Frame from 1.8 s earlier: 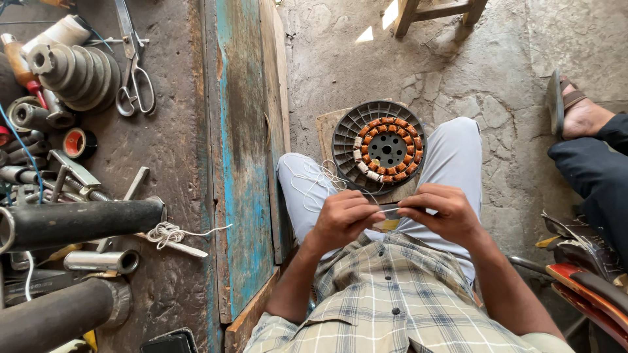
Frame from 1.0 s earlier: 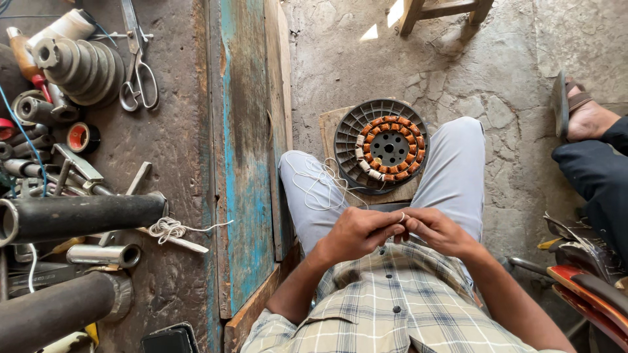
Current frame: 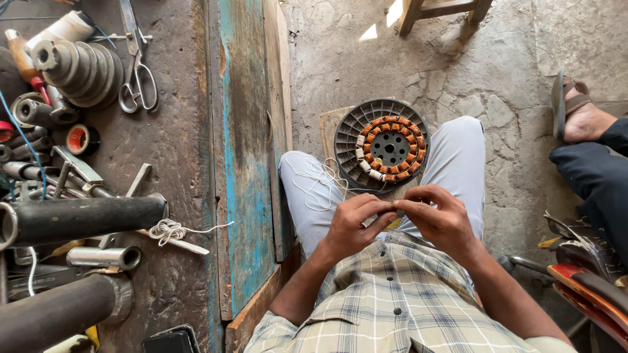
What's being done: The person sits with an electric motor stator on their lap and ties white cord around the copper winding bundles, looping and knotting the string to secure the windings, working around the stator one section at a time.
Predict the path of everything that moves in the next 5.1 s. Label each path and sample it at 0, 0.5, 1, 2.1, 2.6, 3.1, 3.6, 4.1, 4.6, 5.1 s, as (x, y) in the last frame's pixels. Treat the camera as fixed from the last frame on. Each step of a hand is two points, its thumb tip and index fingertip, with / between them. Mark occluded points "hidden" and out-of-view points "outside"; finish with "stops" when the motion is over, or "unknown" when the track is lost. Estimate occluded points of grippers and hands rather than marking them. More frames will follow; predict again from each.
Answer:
long white cord: (341, 191) (343, 180) (337, 181) (340, 183) (339, 181) (340, 181) (340, 181) (339, 183) (340, 183) (336, 179)
left hand: (394, 217)/(392, 207) (363, 199)/(358, 196) (384, 201)/(379, 196) (381, 199)/(377, 193) (381, 197)/(376, 192) (383, 196)/(379, 191) (384, 196)/(380, 190) (395, 200)/(385, 191) (387, 198)/(384, 191) (385, 194)/(384, 183)
right hand: (403, 211)/(399, 201) (437, 196)/(442, 180) (411, 202)/(418, 195) (437, 186)/(444, 190) (430, 183)/(442, 188) (423, 193)/(433, 200) (420, 174)/(426, 172) (420, 162)/(427, 161) (420, 169)/(429, 166) (401, 169)/(403, 161)

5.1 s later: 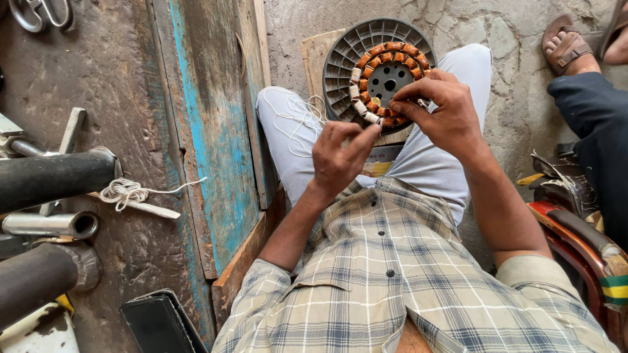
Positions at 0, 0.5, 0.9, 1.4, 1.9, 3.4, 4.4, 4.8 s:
long white cord: (322, 120) (326, 123) (372, 143) (373, 125) (374, 125) (376, 124) (381, 121) (420, 116)
left hand: (375, 136)/(375, 124) (373, 145)/(373, 134) (386, 195)/(391, 185) (348, 143)/(366, 150) (355, 152)/(362, 153) (365, 153)/(369, 155) (367, 152)/(372, 154) (359, 153)/(366, 151)
right hand: (394, 107)/(397, 98) (390, 138)/(397, 125) (366, 214)/(355, 181) (565, 80)/(565, 84) (558, 82)/(538, 87) (402, 161)/(398, 155) (436, 118)/(457, 87) (600, 72)/(613, 60)

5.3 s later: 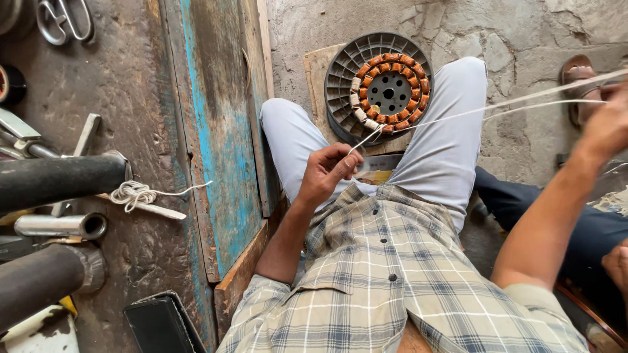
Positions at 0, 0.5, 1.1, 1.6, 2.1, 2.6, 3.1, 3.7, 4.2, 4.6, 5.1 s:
long white cord: (422, 124) (411, 127) (374, 127) (387, 114) (384, 116) (386, 117) (406, 112) (444, 128) (388, 168) (387, 157) (381, 156)
copper-wound motor stator: (389, 93) (389, 93) (389, 93) (389, 93) (391, 96) (391, 95) (389, 97) (387, 97) (389, 96) (388, 98) (382, 105)
left hand: (352, 161)/(359, 161) (355, 165)/(362, 163) (357, 149)/(370, 149) (375, 145)/(377, 107) (385, 142)/(370, 114) (381, 145)/(386, 136) (387, 143)/(383, 129) (385, 140)/(380, 129) (385, 139)/(382, 126) (385, 144)/(383, 126) (378, 147)/(372, 134)
right hand: (597, 69)/(603, 73) (532, 96)/(515, 99) (376, 146)/(370, 136) (385, 142)/(387, 139) (389, 117)/(394, 116) (390, 112)/(394, 112) (425, 115)/(435, 94) (471, 129)/(497, 91) (387, 189)/(383, 178) (408, 176)/(398, 194) (401, 186)/(392, 199)

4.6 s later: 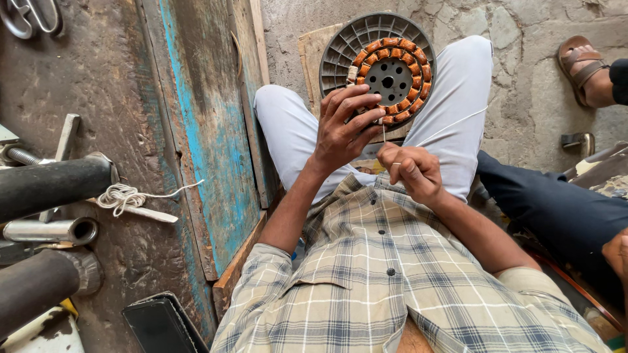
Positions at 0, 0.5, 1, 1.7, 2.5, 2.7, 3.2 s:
long white cord: (387, 145) (380, 144) (381, 137) (380, 136) (398, 154) (408, 144) (399, 148)
copper-wound motor stator: (388, 81) (381, 88) (386, 85) (386, 85) (374, 116) (375, 123) (385, 106)
dark ribbed plastic spool: (378, 72) (378, 72) (378, 72) (378, 72) (369, 94) (370, 101) (380, 87)
left hand: (384, 131)/(382, 112) (377, 134)/(371, 121) (343, 123)/(323, 111) (358, 109)/(356, 78) (406, 24)/(390, 14) (414, 27)/(398, 10) (383, 38)/(377, 11)
right hand: (408, 165)/(398, 182) (401, 176)/(392, 187) (400, 165)/(391, 179) (396, 161)/(387, 177) (372, 184)/(370, 198) (378, 179)/(373, 192) (379, 173)/(377, 186)

